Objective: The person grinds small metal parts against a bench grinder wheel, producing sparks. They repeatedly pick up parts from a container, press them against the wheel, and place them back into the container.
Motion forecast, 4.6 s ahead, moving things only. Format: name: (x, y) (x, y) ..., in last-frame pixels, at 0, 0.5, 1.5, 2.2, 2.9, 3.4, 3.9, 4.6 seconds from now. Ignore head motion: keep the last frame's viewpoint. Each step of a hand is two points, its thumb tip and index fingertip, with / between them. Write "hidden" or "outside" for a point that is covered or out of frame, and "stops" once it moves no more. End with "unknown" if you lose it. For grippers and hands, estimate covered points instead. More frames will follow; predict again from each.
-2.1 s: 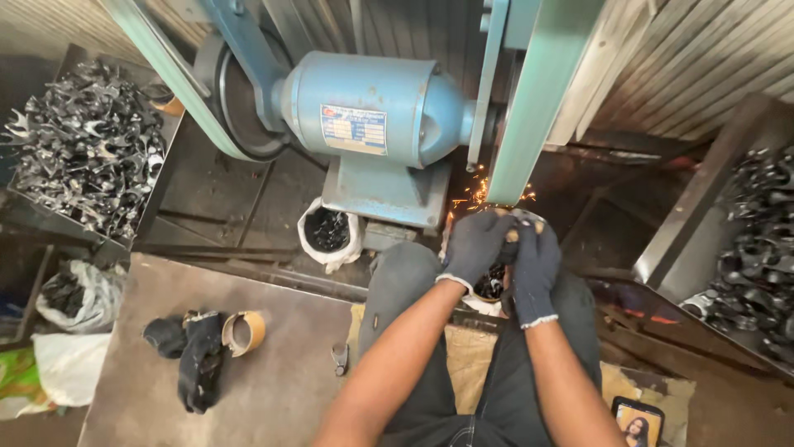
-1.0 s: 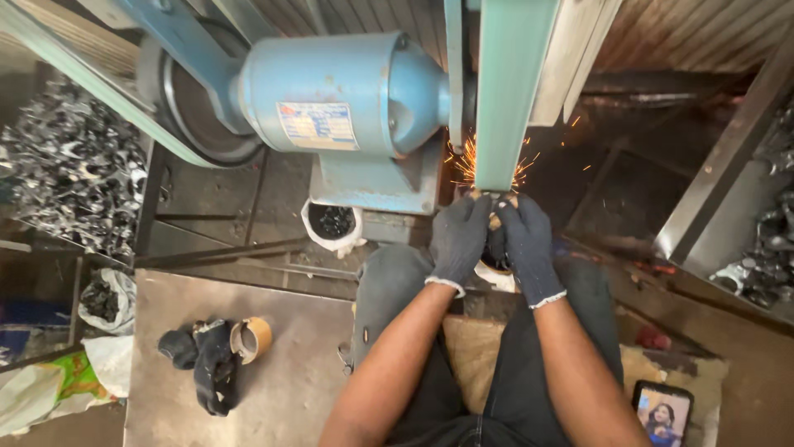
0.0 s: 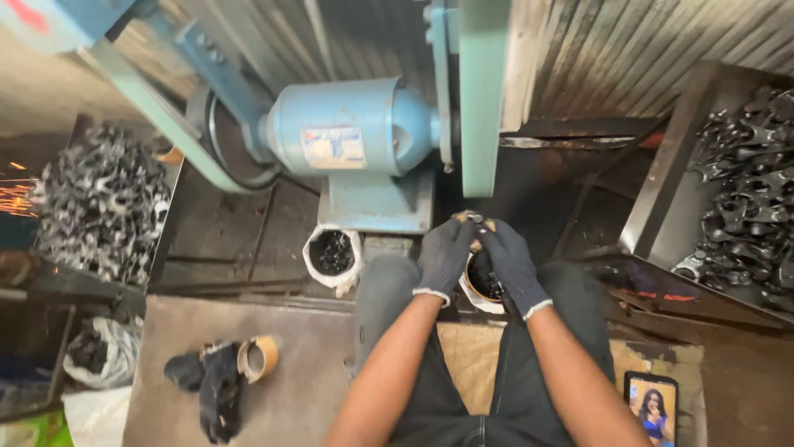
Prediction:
small forked metal part: (474, 220) (494, 212) (473, 214) (502, 209) (492, 252) (480, 215) (488, 224) (489, 238)
left hand: (471, 221)/(467, 224) (491, 215)/(488, 229) (468, 216)/(462, 224) (496, 216)/(492, 227) (488, 253)/(492, 256) (471, 216)/(476, 225) (481, 235)/(475, 237) (479, 236)/(475, 250)
right hand: (485, 231)/(482, 228) (505, 219)/(503, 223) (485, 214)/(483, 215) (513, 207)/(506, 206) (491, 269)/(484, 239) (477, 221)/(470, 214) (485, 246)/(480, 220) (485, 256)/(478, 225)

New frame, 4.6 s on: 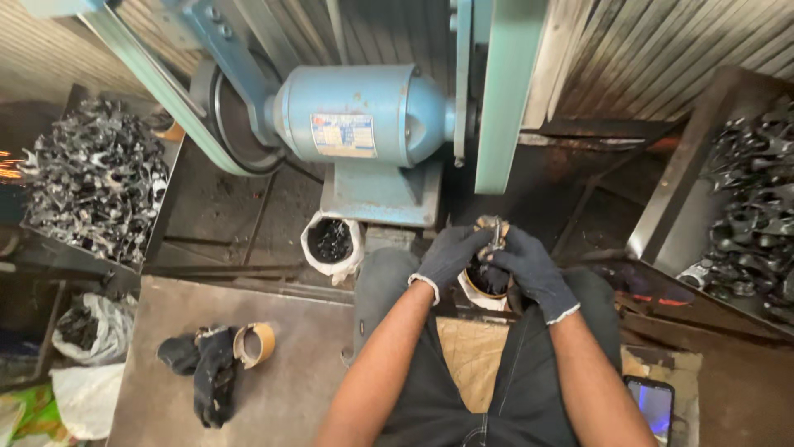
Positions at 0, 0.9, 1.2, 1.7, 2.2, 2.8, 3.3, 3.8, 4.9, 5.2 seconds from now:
small forked metal part: (495, 235) (513, 220) (515, 189) (652, 209) hidden hidden hidden hidden hidden hidden
small forked metal part: hidden hidden hidden hidden hidden hidden hidden (521, 249) (504, 225) (477, 209)
left hand: (485, 232)/(479, 246) (497, 229)/(487, 237) (503, 219)/(507, 218) (503, 250)/(494, 241) (522, 278)/(511, 273) (515, 312)/(505, 298) (519, 275)/(514, 263) (517, 280)/(517, 263) (495, 231)/(485, 225) (468, 209)/(462, 218)
right hand: (490, 253)/(484, 221) (514, 228)/(518, 205) (514, 193)/(517, 180) (634, 214)/(659, 207) (698, 232)/(722, 219) (723, 242)/(744, 232) (540, 215)/(532, 194) (515, 263)/(514, 241) (511, 233)/(504, 229) (482, 219)/(480, 222)

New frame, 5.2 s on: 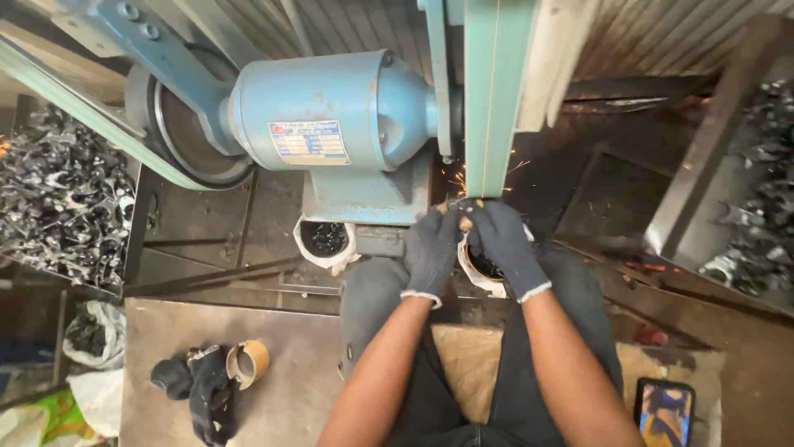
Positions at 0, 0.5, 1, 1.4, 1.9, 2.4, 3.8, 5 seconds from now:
small forked metal part: (469, 205) (512, 223) (519, 201) (488, 208) (517, 217) (487, 202) (488, 216) (501, 228)
left hand: (458, 210)/(452, 217) (497, 227)/(491, 225) (501, 207)/(499, 206) (477, 214)/(473, 205) (509, 226)/(495, 227) (478, 210)/(483, 207) (480, 227)/(468, 237) (476, 229)/(477, 219)
right hand: (475, 216)/(473, 217) (518, 229)/(518, 219) (525, 209)/(521, 201) (499, 216)/(493, 208) (526, 225)/(531, 209) (499, 209)/(498, 212) (497, 229)/(491, 224) (506, 229)/(502, 223)

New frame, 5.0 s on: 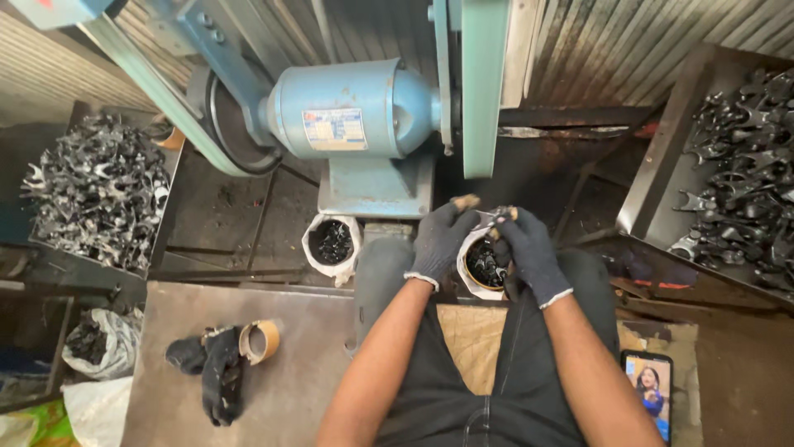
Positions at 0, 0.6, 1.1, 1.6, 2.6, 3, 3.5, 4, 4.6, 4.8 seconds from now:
small forked metal part: (496, 220) (478, 200) (492, 198) (516, 192) (498, 225) (477, 204) (488, 211) (485, 194) stops
left hand: (474, 214)/(476, 208) (467, 203)/(460, 212) (489, 205)/(482, 212) (503, 199)/(499, 202) (487, 225)/(488, 240) (470, 205)/(476, 217) (482, 213)/(479, 217) (476, 195)/(476, 201) (473, 206)/(480, 213) (473, 200)/(485, 204)
right hand: (501, 219)/(497, 216) (485, 203)/(483, 203) (506, 201)/(501, 199) (522, 191)/(518, 187) (490, 246)/(482, 216) (476, 213)/(465, 205) (482, 223)/(477, 199) (478, 214)/(474, 195) (479, 216)/(473, 199) (477, 202)/(471, 192)

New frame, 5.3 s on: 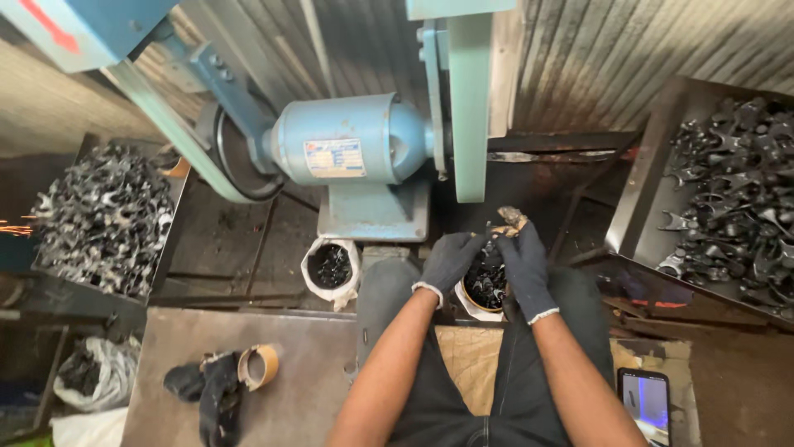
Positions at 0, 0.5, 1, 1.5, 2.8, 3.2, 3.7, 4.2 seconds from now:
small forked metal part: (506, 225) (497, 200) hidden hidden hidden hidden hidden hidden
small forked metal part: hidden hidden hidden hidden (461, 225) (500, 219) (477, 220) (496, 232)
left hand: (485, 236)/(481, 246) (490, 239)/(498, 221) (503, 277)/(494, 276) (498, 293)/(494, 292) (456, 228)/(449, 237) (488, 220)/(487, 226) (464, 222)/(463, 230) (492, 240)/(482, 239)
right hand: (499, 237)/(502, 216) (503, 199)/(499, 190) (665, 211)/(673, 205) (653, 212)/(656, 208) (468, 228)/(467, 226) (506, 224)/(507, 219) (484, 226)/(479, 225) (506, 239)/(506, 226)

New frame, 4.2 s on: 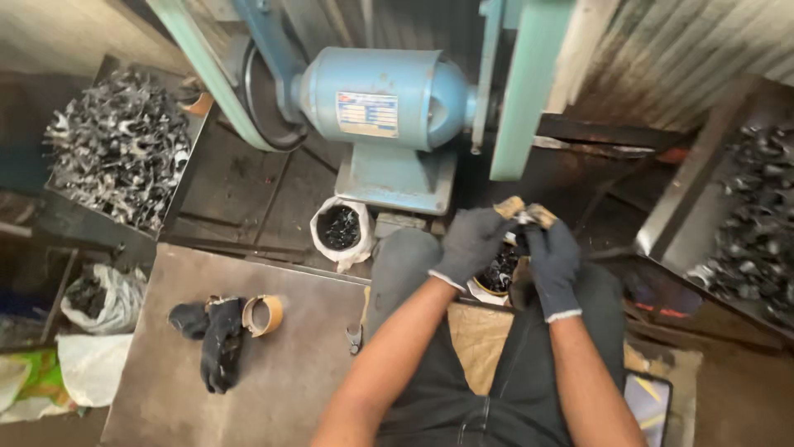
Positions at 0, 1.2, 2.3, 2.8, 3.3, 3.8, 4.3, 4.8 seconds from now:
small forked metal part: (524, 216) (510, 211) (512, 221) (495, 206) (510, 212) (533, 198) (510, 243) (500, 219)
left hand: (519, 223)/(507, 221) (504, 211)/(503, 210) (498, 221)/(501, 208) (490, 206)/(482, 211) (502, 209)/(496, 215) (523, 205)/(519, 209) (502, 237)/(497, 229) (496, 213)/(501, 220)
right hand: (533, 224)/(535, 211) (515, 224)/(522, 225) (517, 224)/(509, 224) (504, 213)/(501, 215) (518, 214)/(514, 213) (540, 201)/(535, 203) (506, 257)/(510, 230) (496, 224)/(487, 209)

